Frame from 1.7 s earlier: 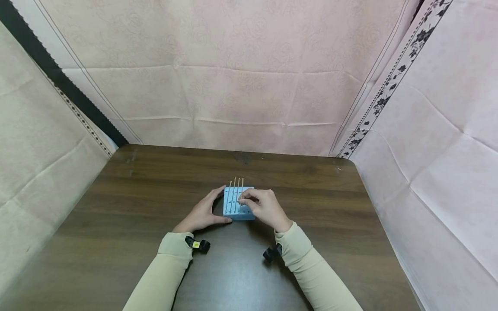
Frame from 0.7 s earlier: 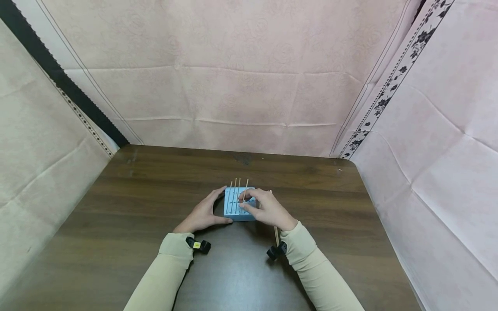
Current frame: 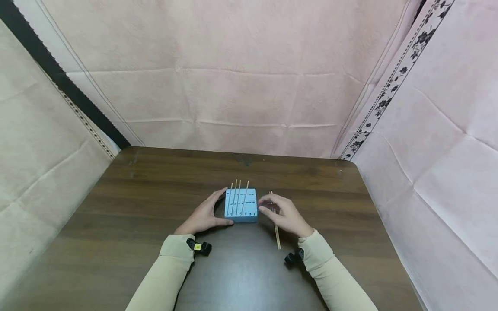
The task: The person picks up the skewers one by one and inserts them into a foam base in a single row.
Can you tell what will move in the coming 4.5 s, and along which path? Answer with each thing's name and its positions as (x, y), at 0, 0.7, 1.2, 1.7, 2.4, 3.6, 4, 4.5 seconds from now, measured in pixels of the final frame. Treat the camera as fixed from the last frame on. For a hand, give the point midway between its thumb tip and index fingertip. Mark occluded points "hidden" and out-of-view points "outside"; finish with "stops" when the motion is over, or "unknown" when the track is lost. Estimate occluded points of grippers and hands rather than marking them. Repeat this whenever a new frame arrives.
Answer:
wooden skewer: hidden (276, 220) (277, 219) (279, 218) (304, 203) (302, 202) (301, 203) (296, 198)
right hand: (258, 206) (276, 213) (277, 213) (277, 212) (302, 204) (300, 201) (298, 202) (295, 199)

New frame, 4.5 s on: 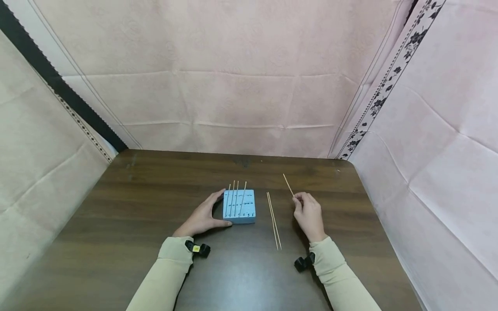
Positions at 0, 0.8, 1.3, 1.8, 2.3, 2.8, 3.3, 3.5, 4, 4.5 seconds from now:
wooden skewer: (294, 198) (283, 182) (267, 180) (258, 186) (253, 191) (252, 193) (247, 199) stops
right hand: (293, 199) (280, 183) (264, 182) (254, 190) (249, 193) (248, 195) (243, 203) (243, 204) (243, 204) (260, 201)

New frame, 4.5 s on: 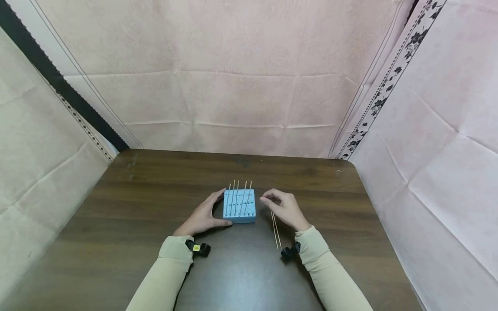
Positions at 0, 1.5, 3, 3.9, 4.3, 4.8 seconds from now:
wooden skewer: (275, 221) (275, 219) (277, 219) (291, 208) (300, 204) (283, 192)
right hand: (260, 201) (272, 209) (274, 208) (285, 203) (295, 200) (280, 189)

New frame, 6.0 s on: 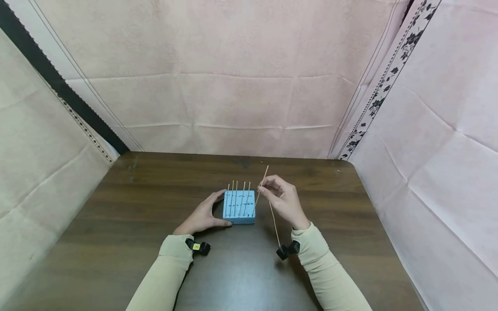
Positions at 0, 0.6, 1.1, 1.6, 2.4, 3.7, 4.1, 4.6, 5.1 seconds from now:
wooden skewer: (261, 188) (253, 192) (251, 196) (251, 203) (255, 193) (252, 199) stops
wooden skewer: (275, 221) (275, 221) (275, 221) (275, 221) (275, 221) (275, 221) (275, 221) (274, 219) (283, 210)
right hand: (259, 189) (251, 192) (249, 195) (249, 201) (254, 194) (257, 202) (270, 208) (271, 213) (279, 208)

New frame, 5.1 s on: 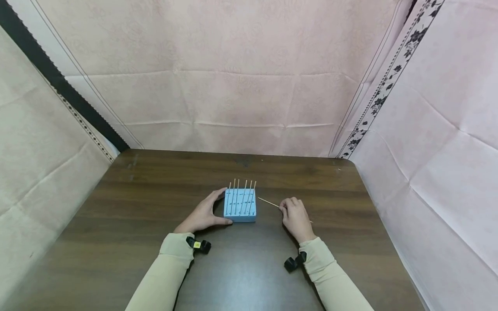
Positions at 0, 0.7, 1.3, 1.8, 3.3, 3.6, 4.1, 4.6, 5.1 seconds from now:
wooden skewer: (285, 209) (288, 208) (288, 209) (284, 202) (274, 192) (271, 190) (268, 188) (265, 189) (262, 193)
right hand: (279, 207) (282, 206) (281, 205) (280, 199) (271, 190) (268, 189) (264, 190) (262, 191) (258, 194)

